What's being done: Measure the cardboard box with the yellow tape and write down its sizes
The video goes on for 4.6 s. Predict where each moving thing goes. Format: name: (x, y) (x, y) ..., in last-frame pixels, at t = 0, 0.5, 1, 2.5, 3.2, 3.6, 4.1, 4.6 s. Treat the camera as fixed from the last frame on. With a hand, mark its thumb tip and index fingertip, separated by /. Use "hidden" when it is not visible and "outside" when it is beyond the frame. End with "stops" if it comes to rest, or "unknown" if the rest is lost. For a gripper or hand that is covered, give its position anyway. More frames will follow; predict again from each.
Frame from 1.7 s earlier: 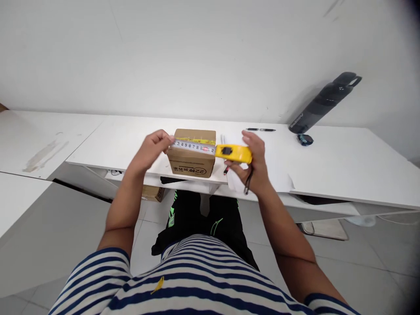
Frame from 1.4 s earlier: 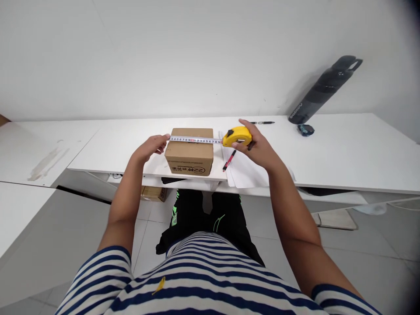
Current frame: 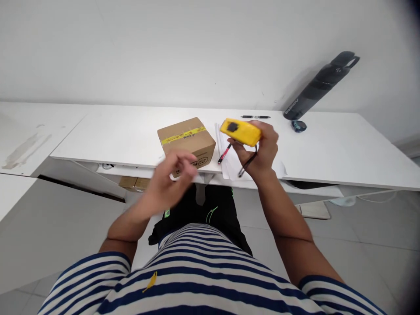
yellow tape measure: (241, 132) (254, 145) (248, 147) (226, 185) stops
red pen: (225, 153) (225, 153) (225, 153) (243, 148) stops
right hand: (228, 145)/(245, 122) (245, 148)/(265, 138) (241, 153)/(260, 143) (225, 145)/(232, 157) (227, 147)/(233, 156) stops

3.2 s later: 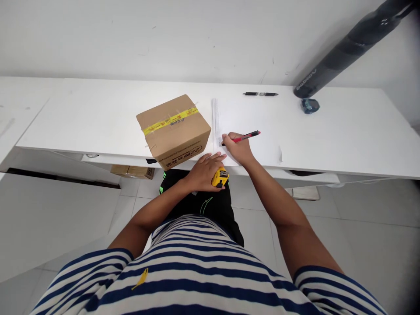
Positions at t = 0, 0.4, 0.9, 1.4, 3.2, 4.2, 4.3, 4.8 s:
yellow tape measure: (220, 179) (220, 178) (221, 179) (221, 179) (205, 191) (200, 141) (212, 130) (217, 106)
red pen: (241, 138) (241, 138) (241, 138) (242, 139) (193, 126) stops
left hand: (225, 191)/(226, 169) (225, 190)/(226, 169) (224, 190)/(226, 169) (224, 190)/(226, 169) (176, 224)/(216, 156) (180, 151)/(171, 160) (164, 139)/(153, 152) (150, 121)/(146, 137)
right hand: (223, 136)/(229, 146) (222, 136)/(227, 146) (223, 136)/(228, 147) (223, 136)/(229, 146) (201, 179)/(199, 168) (186, 165)/(198, 127) (203, 148)/(216, 113) (212, 121)/(217, 106)

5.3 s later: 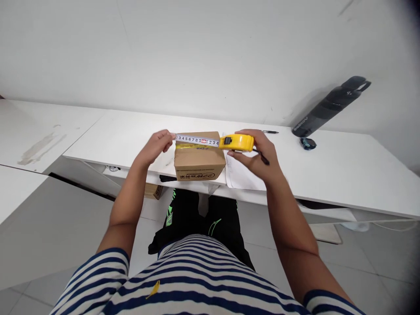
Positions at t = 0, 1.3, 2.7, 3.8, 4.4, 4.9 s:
cardboard box with yellow tape: (199, 156) (189, 148) (183, 146) stops
yellow tape measure: (237, 143) (246, 150) (213, 128) (192, 177) (225, 190) (225, 190)
red pen: (222, 147) (222, 147) (222, 147) (222, 147) (249, 151) (251, 164)
left hand: (174, 135)/(167, 142) (187, 172)/(184, 136) (165, 130)/(159, 145) (197, 176)/(198, 174) (229, 200)/(232, 179) (230, 198)/(230, 183)
right hand: (227, 155)/(235, 136) (245, 151)/(265, 136) (215, 132)/(209, 118) (213, 193)/(203, 173) (234, 143)/(232, 149) (230, 161)/(236, 171)

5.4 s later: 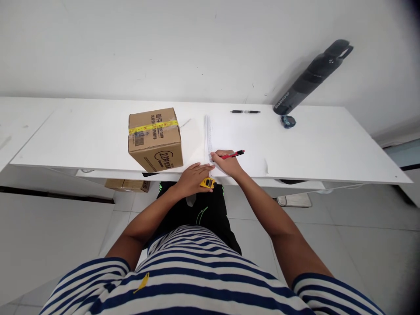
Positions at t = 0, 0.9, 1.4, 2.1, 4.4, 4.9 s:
yellow tape measure: (207, 184) (208, 182) (209, 183) (209, 183) (226, 157) (225, 155)
red pen: (229, 155) (229, 156) (229, 156) (229, 155) (209, 163) (209, 163)

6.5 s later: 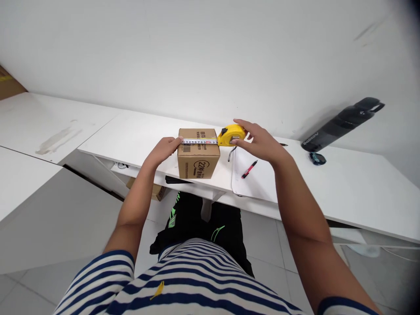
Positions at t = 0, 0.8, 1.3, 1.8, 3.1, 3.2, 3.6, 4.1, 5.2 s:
cardboard box with yellow tape: (198, 153) (198, 153) (191, 155) (205, 159) (210, 152) stops
yellow tape measure: (232, 136) (204, 160) (224, 156) (223, 141) (247, 141) (247, 141) (246, 140) (271, 154) (232, 204)
red pen: (249, 169) (249, 169) (249, 169) (249, 169) (249, 169) (249, 169) (249, 169) (249, 169) (264, 175)
left hand: (183, 138)/(173, 149) (199, 127)/(192, 133) (190, 121)/(186, 133) (180, 141)/(183, 151) (191, 139)/(185, 147) (192, 138)/(189, 149) (191, 138)/(186, 147) (234, 173)/(229, 158) (234, 210)/(231, 199)
right hand: (231, 141)/(230, 122) (199, 160)/(202, 148) (216, 159)/(228, 142) (222, 147)/(234, 125) (247, 146)/(246, 130) (246, 146)/(245, 130) (244, 148)/(246, 128) (259, 169)/(289, 140) (249, 163)/(241, 174)

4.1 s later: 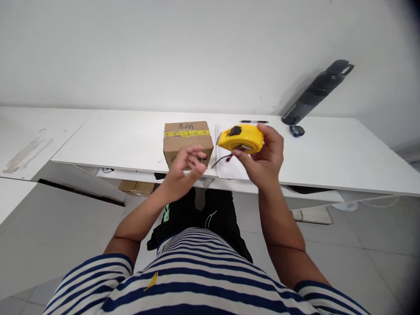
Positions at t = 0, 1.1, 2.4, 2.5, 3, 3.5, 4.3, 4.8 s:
yellow tape measure: (241, 138) (220, 191) (221, 191) (222, 191) (222, 191) (222, 192) (211, 182) (208, 144)
red pen: (229, 158) (243, 158) (241, 156) (242, 157) (241, 157) (242, 158) (227, 156) hidden
left hand: (206, 164)/(202, 148) (222, 196)/(219, 186) (223, 195)/(220, 186) (223, 196)/(221, 186) (222, 195)/(220, 186) (223, 195)/(220, 188) (221, 199)/(218, 172) (199, 155)/(188, 132)
right hand: (232, 154)/(255, 121) (228, 149)/(223, 161) (222, 155)/(229, 166) (224, 153)/(230, 165) (224, 154)/(232, 166) (225, 155)/(231, 166) (231, 154)/(229, 144) (203, 161)/(209, 139)

